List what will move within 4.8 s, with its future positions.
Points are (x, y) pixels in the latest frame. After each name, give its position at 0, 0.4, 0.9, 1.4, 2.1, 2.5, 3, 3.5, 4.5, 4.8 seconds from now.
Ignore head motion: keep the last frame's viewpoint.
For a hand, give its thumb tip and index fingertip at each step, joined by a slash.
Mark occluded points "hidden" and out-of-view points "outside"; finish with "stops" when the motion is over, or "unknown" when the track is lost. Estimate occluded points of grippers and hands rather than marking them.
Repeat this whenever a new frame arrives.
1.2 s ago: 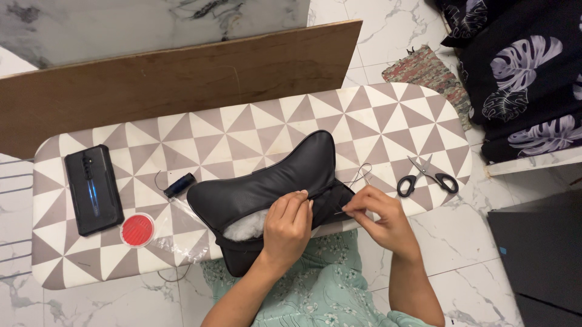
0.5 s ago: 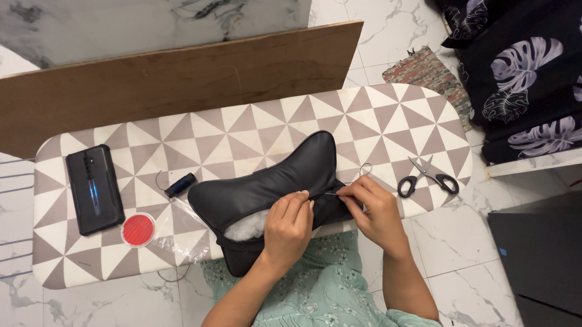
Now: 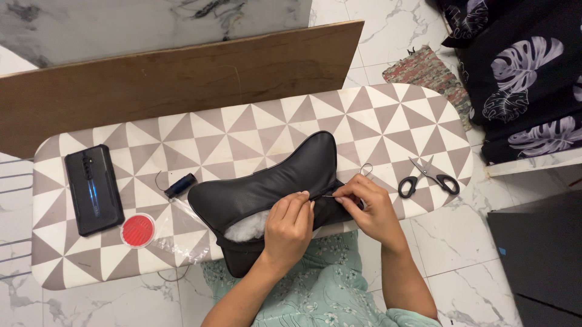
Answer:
sewing needle with dark thread: (328, 196) (333, 209) hidden hidden hidden hidden (339, 210) (334, 207) (325, 202) (324, 201)
right hand: (339, 199)/(338, 196) (338, 212)/(335, 200) (440, 227)/(440, 225) (557, 257)/(547, 262) (339, 201)/(341, 200) (343, 197)/(342, 199) (341, 204)/(343, 209) (376, 202)/(366, 198) (332, 211)/(331, 205) (332, 211)/(330, 206)

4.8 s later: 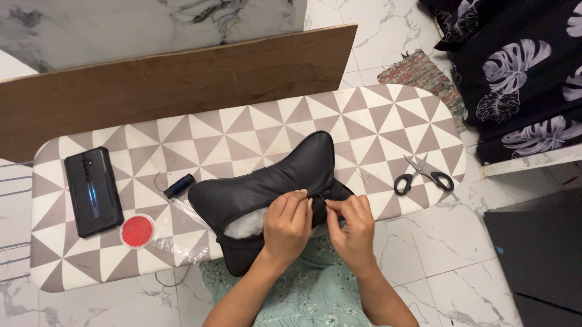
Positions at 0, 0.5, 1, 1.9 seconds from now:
right hand: (330, 208)/(329, 203) (323, 204)/(323, 203) (321, 205)/(325, 202) (316, 188)/(322, 185)

